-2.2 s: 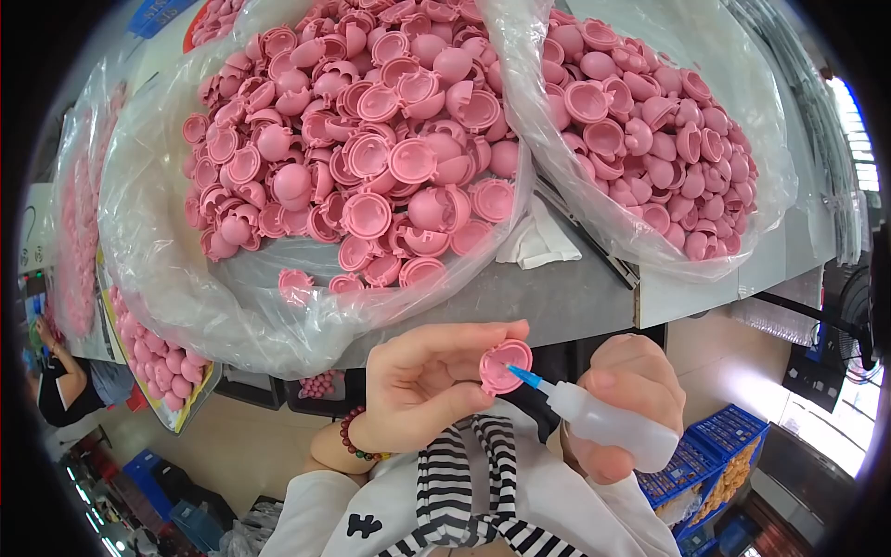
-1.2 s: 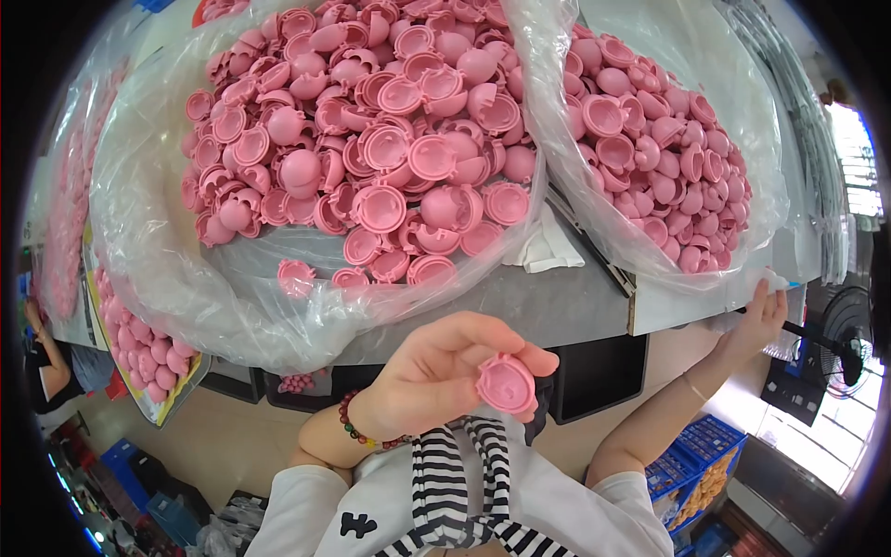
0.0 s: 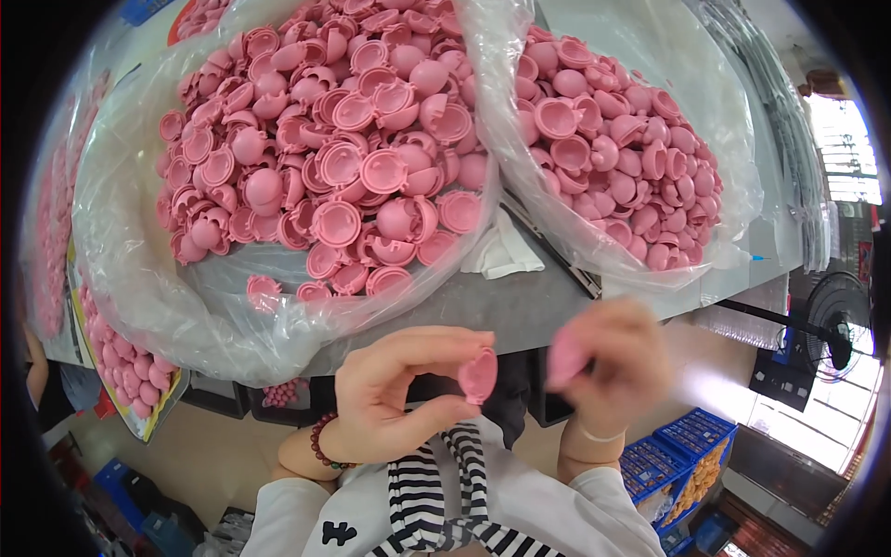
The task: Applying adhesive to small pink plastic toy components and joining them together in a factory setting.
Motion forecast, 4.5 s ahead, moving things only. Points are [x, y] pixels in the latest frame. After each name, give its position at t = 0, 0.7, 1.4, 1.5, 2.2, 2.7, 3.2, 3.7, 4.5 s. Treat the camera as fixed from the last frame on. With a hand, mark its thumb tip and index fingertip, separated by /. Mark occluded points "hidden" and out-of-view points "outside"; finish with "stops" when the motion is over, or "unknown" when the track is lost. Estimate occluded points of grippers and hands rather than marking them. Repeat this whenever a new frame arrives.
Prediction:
glue bottle with blue nozzle: [729, 258] [729, 258] [729, 258] [729, 258] [729, 258] [737, 281] [707, 327] [601, 391] [582, 433]
pink rimmed half shell: [477, 376] [488, 380] [484, 376] [484, 373] [400, 379] [291, 498] hidden hidden hidden
pink domed half shell: [565, 356] [507, 378] [494, 374] [493, 372] [400, 376] [292, 501] hidden hidden hidden
pink rimmed half shell: [263, 291] [263, 291] [263, 291] [263, 291] [263, 291] [263, 291] [263, 291] [273, 412] [473, 367]
left hand: [469, 408]/[471, 343] [479, 402]/[490, 350] [493, 407]/[496, 342] [492, 404]/[494, 339] [328, 372]/[449, 351] [281, 520]/[275, 461] [209, 300]/[190, 277] [293, 402]/[291, 385] [449, 402]/[466, 325]
right hand: [543, 367]/[568, 342] [497, 393]/[512, 360] [494, 388]/[511, 375] [492, 389]/[510, 378] [737, 298]/[752, 303] [740, 278]/[736, 277] [728, 329]/[726, 290] [653, 397]/[641, 336] [569, 510]/[562, 391]

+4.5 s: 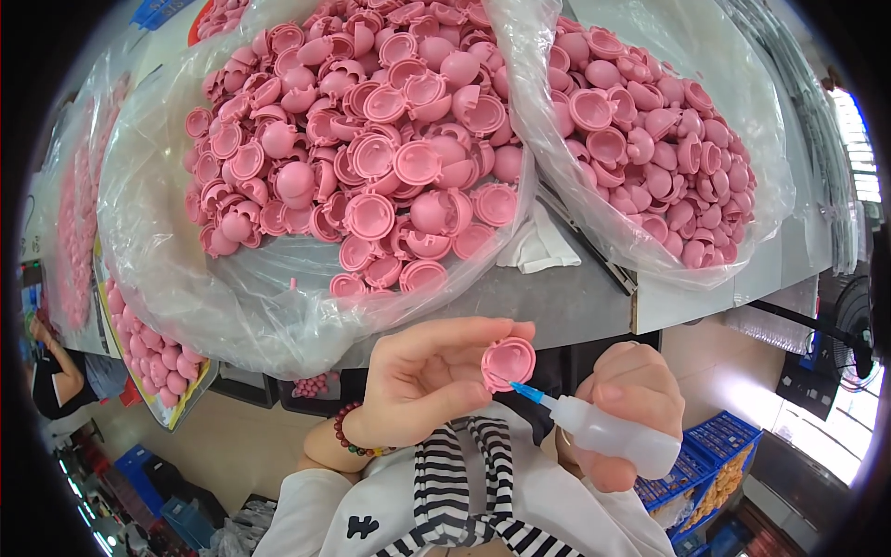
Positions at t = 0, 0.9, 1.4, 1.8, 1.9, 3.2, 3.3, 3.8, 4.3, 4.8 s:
glue bottle with blue nozzle: [617, 436] [617, 425] [774, 288] [765, 257] stops
pink rimmed half shell: [508, 363] [499, 362] [487, 392] [483, 379] [505, 365] [482, 349] [489, 347] [518, 364] [524, 364] [469, 407]
pink domed half shell: hidden hidden hidden hidden hidden [522, 310] [526, 310] [533, 361] [535, 364] [471, 412]
left hand: [483, 398]/[503, 320] [491, 393]/[498, 336] [455, 403]/[489, 354] [444, 383]/[480, 325] [469, 386]/[497, 315] [470, 390]/[464, 320] [478, 386]/[473, 319] [511, 384]/[521, 333] [532, 398]/[536, 331] [445, 457]/[503, 372]
right hand: [595, 513]/[598, 391] [607, 509]/[608, 372] [777, 291]/[790, 291] [767, 270]/[787, 277] [757, 275]/[778, 280] [540, 333]/[542, 287] [541, 334]/[540, 294] [533, 360]/[542, 340] [531, 377]/[546, 371] [727, 340]/[746, 333]

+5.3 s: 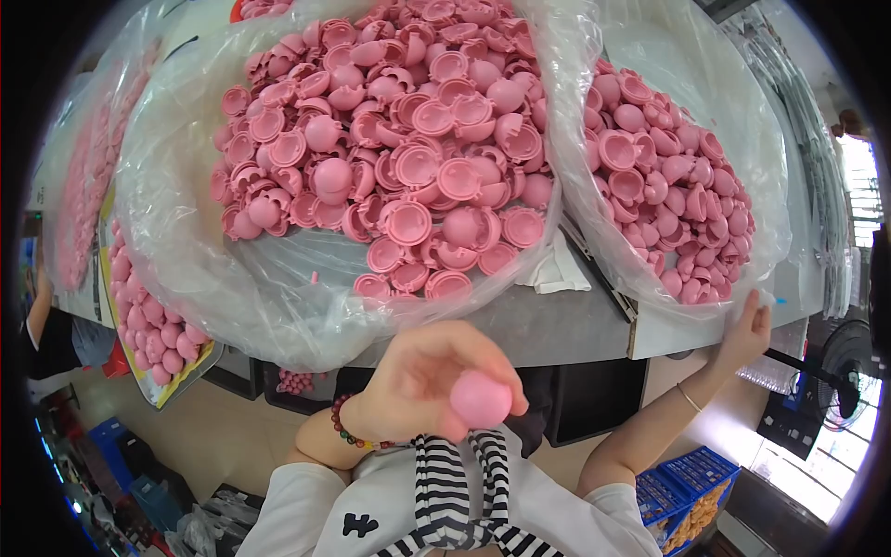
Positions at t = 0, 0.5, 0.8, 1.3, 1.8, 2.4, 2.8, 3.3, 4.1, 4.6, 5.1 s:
glue bottle with blue nozzle: [759, 299] [757, 348] [737, 352] [712, 380] [648, 446] [638, 438] [638, 429] [761, 329] [757, 298] stops
pink rimmed half shell: [372, 288] [372, 288] [368, 310] [361, 363] [523, 384] [527, 386] [521, 385] [514, 406] [524, 385] [508, 373] [531, 375]
pink domed half shell: hidden hidden hidden hidden hidden hidden hidden hidden [673, 281] [559, 331] [572, 392]
left hand: [452, 450]/[495, 375] [114, 255]/[98, 236] [370, 302]/[374, 268] [373, 355]/[366, 334] [501, 404]/[534, 337] [501, 420]/[529, 353] [507, 422]/[525, 357] [483, 429]/[523, 368] [513, 426]/[528, 353] [493, 416]/[508, 335] [521, 411]/[532, 339]
right hand: [755, 295]/[755, 300] [768, 344]/[770, 328] [748, 350]/[752, 322] [725, 399]/[738, 341] [629, 516]/[642, 416] [609, 517]/[617, 411] [607, 508]/[621, 396] [763, 331]/[777, 332] [660, 275]/[672, 255] [574, 340]/[576, 312] [555, 396]/[578, 367]

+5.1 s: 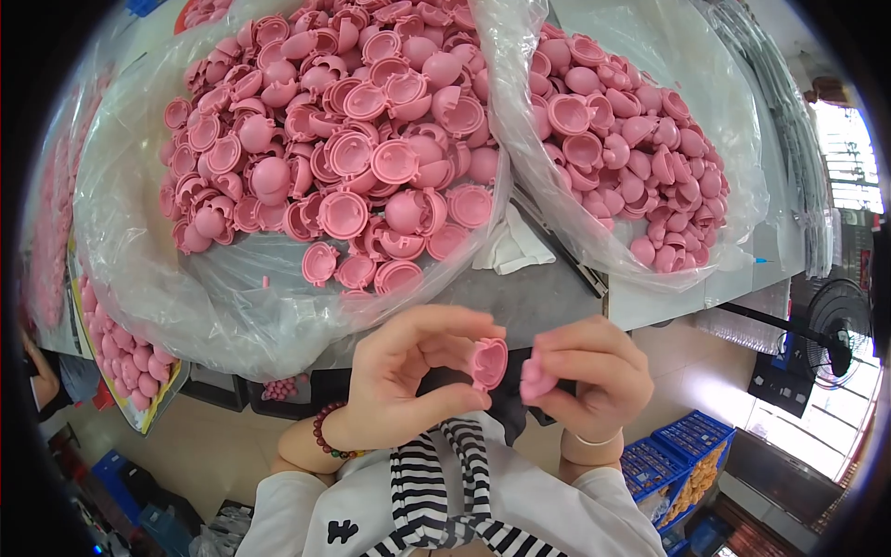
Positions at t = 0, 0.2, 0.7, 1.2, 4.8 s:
pink rimmed half shell: [489, 363] [495, 373] [504, 372] [508, 367] hidden
pink domed half shell: [536, 377] [515, 370] [519, 369] [519, 365] hidden
left hand: [483, 402]/[485, 324] [497, 401]/[501, 340] [501, 392]/[510, 339] [507, 403]/[517, 335] [101, 265]/[91, 237]
right hand: [520, 383]/[539, 350] [504, 387]/[516, 354] [506, 381]/[523, 349] [505, 377]/[533, 352] unknown

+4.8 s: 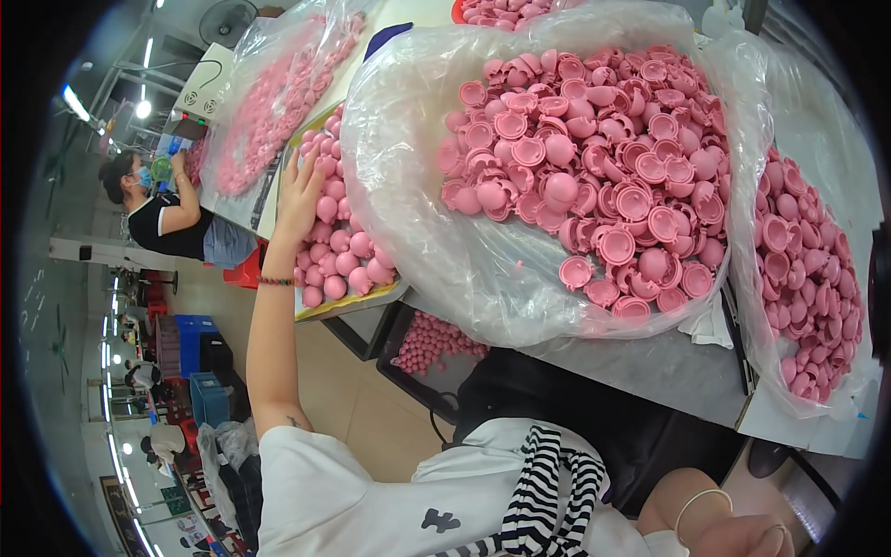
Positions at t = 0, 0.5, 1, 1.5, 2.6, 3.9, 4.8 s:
glue bottle with blue nozzle: [846, 406] [846, 406] [846, 406] [846, 406] [846, 406] [829, 441] [757, 413]
large clear bag of pink rimmed shells: [557, 181] [557, 181] [557, 181] [560, 165] [565, 158] [602, 193] [602, 193]
left hand: [327, 174]/[324, 147] [324, 170]/[324, 140] [330, 187]/[318, 151] [582, 321]/[601, 307] [584, 309]/[606, 279] [545, 167]/[570, 151] [648, 408]/[684, 359]

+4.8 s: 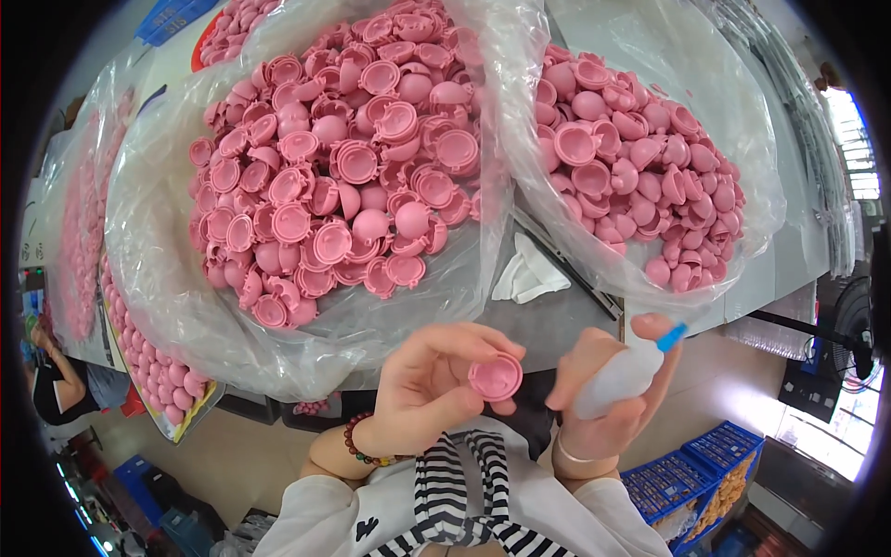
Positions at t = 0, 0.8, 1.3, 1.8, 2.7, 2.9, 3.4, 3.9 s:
glue bottle with blue nozzle: [620, 379] [607, 445] [610, 437] [764, 308] [753, 285] stops
pink rimmed half shell: [494, 376] [504, 380] [499, 386] [477, 416] [505, 405] [484, 399] [502, 376] [515, 388]
pink domed half shell: hidden hidden hidden hidden [585, 354] [549, 323] [550, 359] [526, 384]
left hand: [480, 409]/[496, 344] [489, 415]/[486, 345] [489, 414]/[494, 359] [448, 427]/[474, 374] [479, 436]/[499, 370] [461, 434]/[476, 364] [492, 410]/[498, 351] [519, 410]/[522, 355]
right hand: [641, 417]/[621, 319] [588, 518]/[591, 402] [597, 520]/[601, 391] [762, 314]/[776, 306] [593, 358]/[602, 319] [534, 352]/[558, 320] [557, 372]/[562, 340] [523, 392]/[539, 372]

